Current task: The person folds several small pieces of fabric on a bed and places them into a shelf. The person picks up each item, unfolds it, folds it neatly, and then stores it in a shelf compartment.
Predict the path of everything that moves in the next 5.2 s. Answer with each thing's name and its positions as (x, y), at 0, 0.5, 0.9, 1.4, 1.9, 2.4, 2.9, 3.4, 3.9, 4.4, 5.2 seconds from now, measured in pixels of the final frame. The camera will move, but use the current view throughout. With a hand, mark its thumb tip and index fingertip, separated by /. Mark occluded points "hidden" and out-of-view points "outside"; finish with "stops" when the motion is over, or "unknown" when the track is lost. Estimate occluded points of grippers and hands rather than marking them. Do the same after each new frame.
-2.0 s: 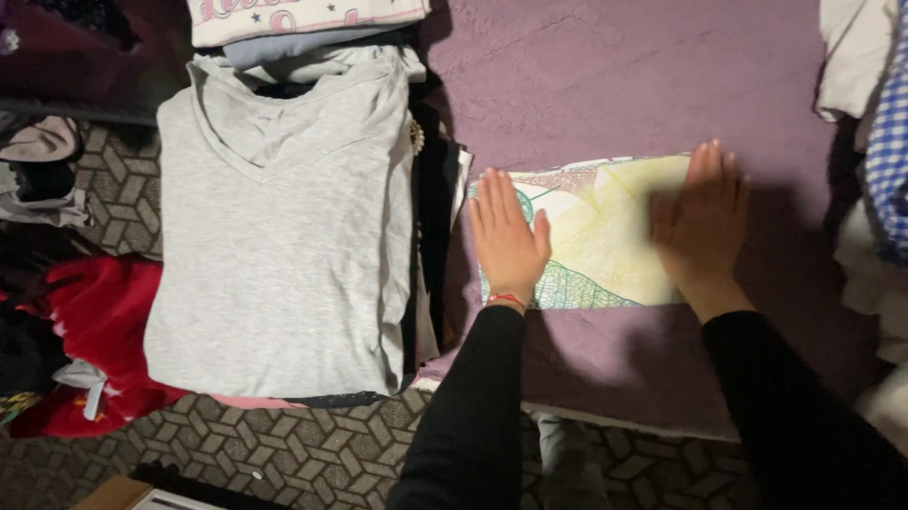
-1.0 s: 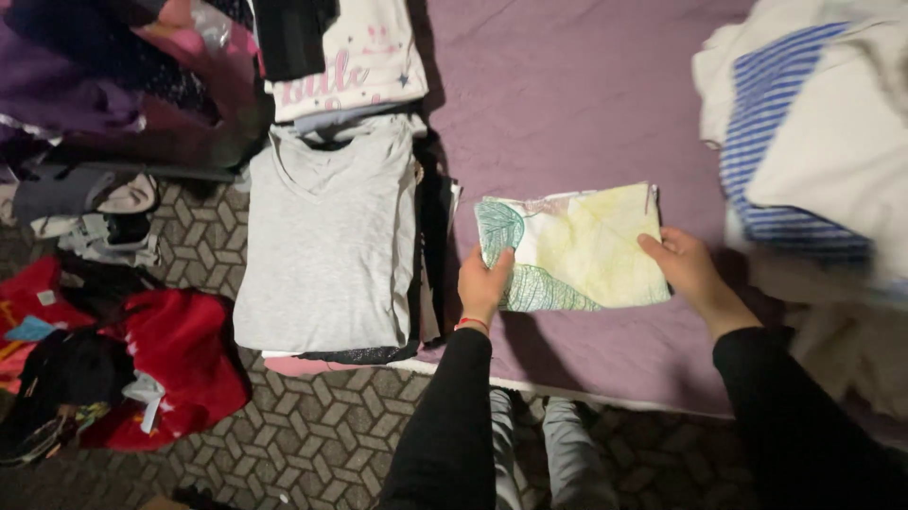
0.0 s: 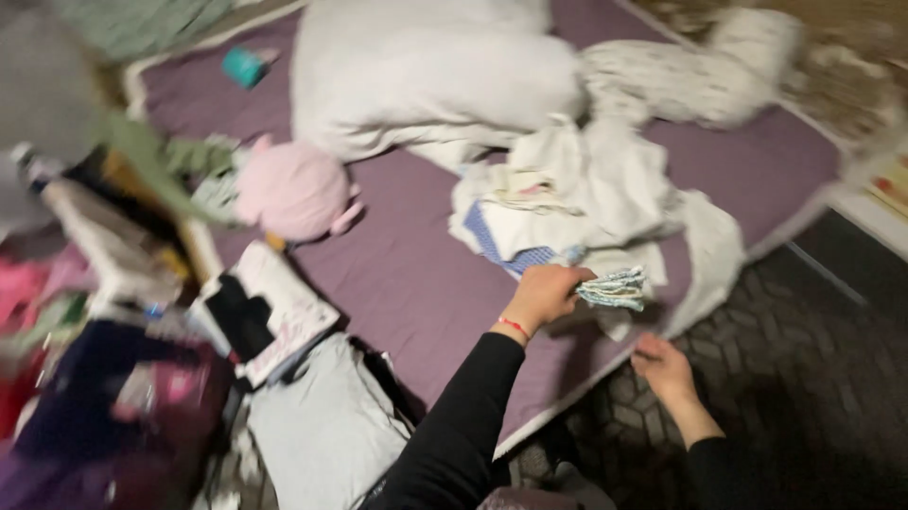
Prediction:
yellow and green leaf-print cloth: (607, 293) (804, 436) outside outside outside outside outside outside outside outside outside
left hand: (577, 294)/(590, 274) (800, 394)/(811, 399) outside outside outside outside outside outside outside outside outside
right hand: (629, 357)/(647, 337) (781, 444)/(835, 429) outside outside outside outside outside outside outside outside outside

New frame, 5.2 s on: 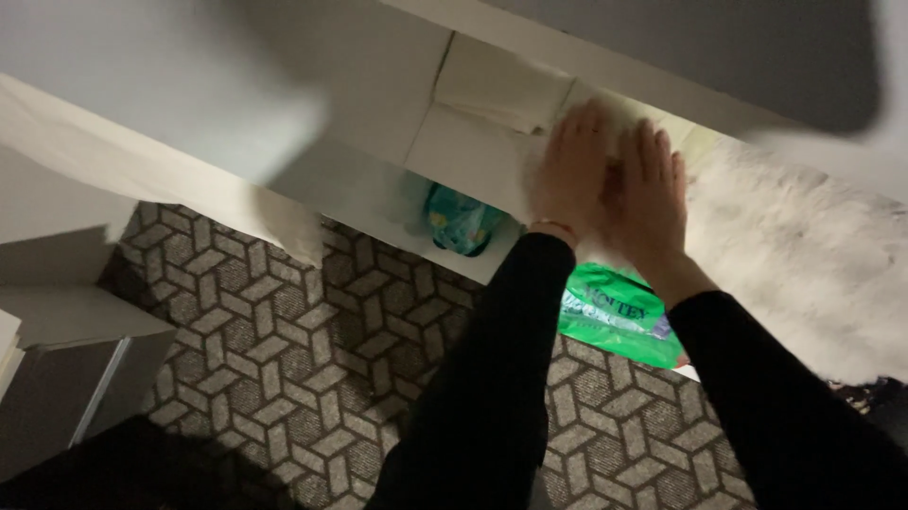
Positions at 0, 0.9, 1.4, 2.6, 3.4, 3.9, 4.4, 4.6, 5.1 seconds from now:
left hand: (607, 152)/(610, 118) (583, 244)/(589, 239) (557, 261)/(560, 249) outside outside outside outside outside outside
right hand: (610, 191)/(627, 133) (614, 234)/(635, 204) (555, 258)/(552, 247) outside outside outside outside outside outside

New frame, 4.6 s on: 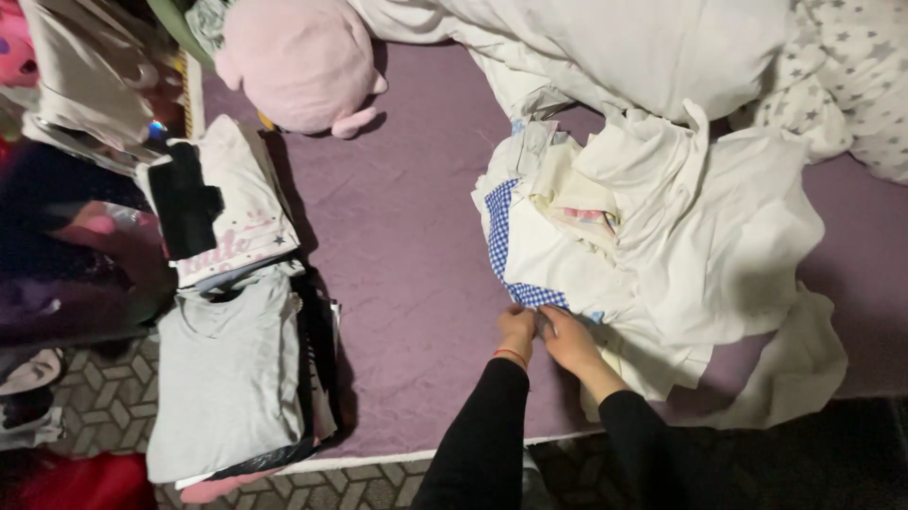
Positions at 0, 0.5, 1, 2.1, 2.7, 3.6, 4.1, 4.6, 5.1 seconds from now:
blue and white gingham cloth: (505, 262) (515, 275) (573, 282) (728, 447) outside hidden outside (355, 509) (337, 341)
left hand: (534, 307)/(525, 305) (539, 290)/(533, 302) (609, 288)/(581, 305) (523, 248)/(510, 173) unknown
right hand: (547, 325)/(542, 307) (547, 338)/(553, 297) (611, 304)/(607, 280) unknown

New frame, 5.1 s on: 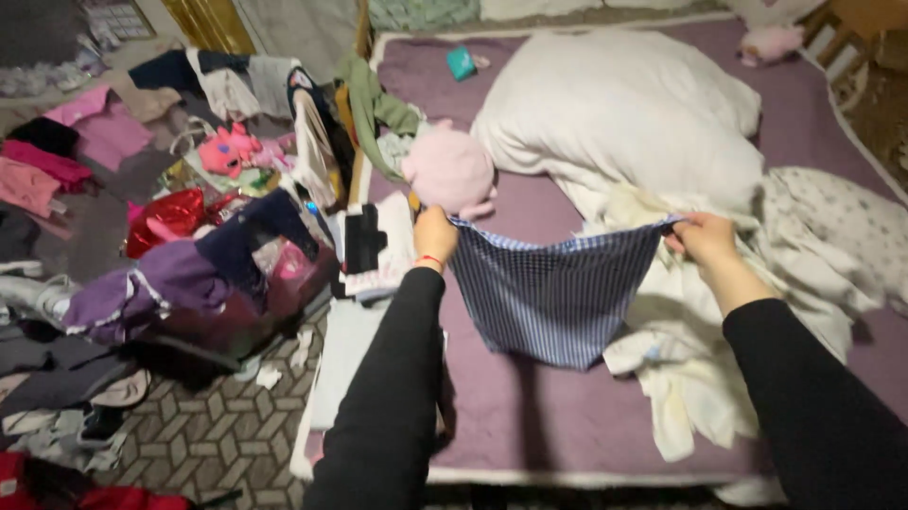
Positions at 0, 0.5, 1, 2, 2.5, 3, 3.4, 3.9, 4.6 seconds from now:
blue and white gingham cloth: (553, 295) (548, 174) (528, 244) (524, 419) (507, 409) (509, 406) (525, 384) (532, 376) (527, 374)
left hand: (445, 221)/(443, 221) (409, 108)/(412, 107) (386, 251)/(387, 246) outside/(428, 504) (429, 440)/(427, 434) (436, 400)/(434, 395) (444, 357)/(443, 360) (457, 342)/(456, 344) (461, 341)/(456, 343)
right hand: (677, 230)/(671, 220) (705, 94)/(704, 79) (663, 236)/(663, 220) (655, 494)/(661, 495) (618, 434)/(618, 433) (597, 393)/(600, 397) (591, 343)/(596, 342) (490, 335)/(485, 325) (467, 339)/(467, 333)

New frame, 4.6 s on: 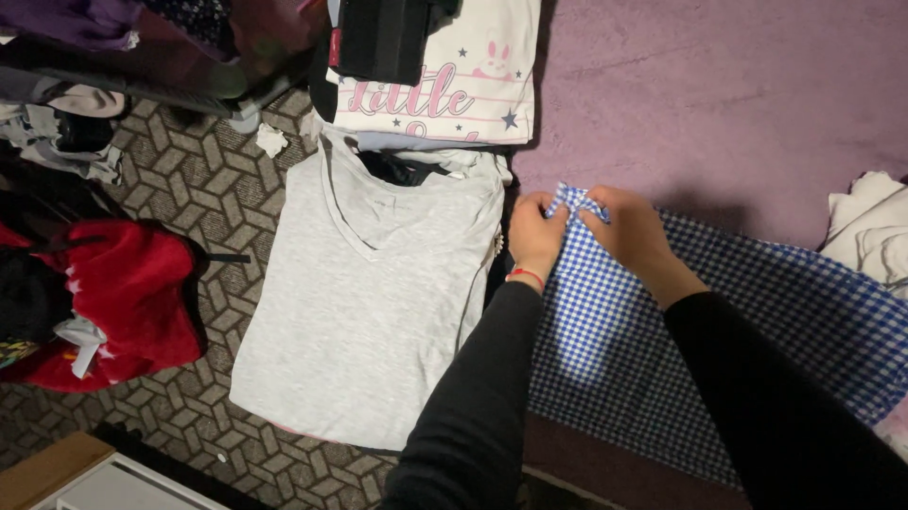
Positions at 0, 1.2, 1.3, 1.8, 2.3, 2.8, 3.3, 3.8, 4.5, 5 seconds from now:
blue and white gingham cloth: (674, 340) (789, 292) (814, 272) hidden hidden hidden (723, 342) (605, 324) (606, 277) (615, 266)
left hand: (565, 206)/(554, 202) (556, 202)/(541, 182) (569, 161)/(537, 144) unknown
right hand: (582, 214)/(587, 204) outside outside unknown

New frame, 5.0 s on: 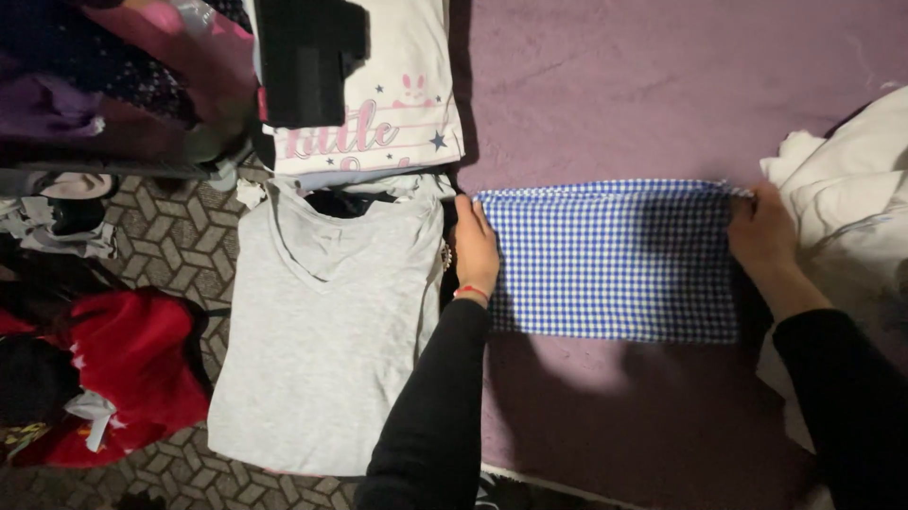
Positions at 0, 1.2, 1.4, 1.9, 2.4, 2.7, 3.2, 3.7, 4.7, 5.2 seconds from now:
blue and white gingham cloth: (610, 262) (663, 261) (663, 261) (663, 261) (663, 261) (663, 261) (688, 270) (695, 248) (665, 222) (639, 319)
left hand: (477, 205)/(479, 214) (573, 241)/(550, 196) (562, 247)/(536, 212) (582, 284)/(565, 244) (549, 287)/(528, 251) (533, 308)/(502, 282) (594, 309)/(580, 295) (629, 236)/(639, 215) (551, 331)/(571, 329) (557, 430)/(557, 429)
right hand: (741, 199)/(745, 200) (693, 238)/(737, 192) (706, 234)/(758, 199) (635, 286)/(659, 244) (690, 297)/(736, 261) (685, 301)/(739, 272) (617, 323)/(570, 263) (807, 232)/(789, 202) (729, 346)/(703, 322) (691, 447)/(682, 432)

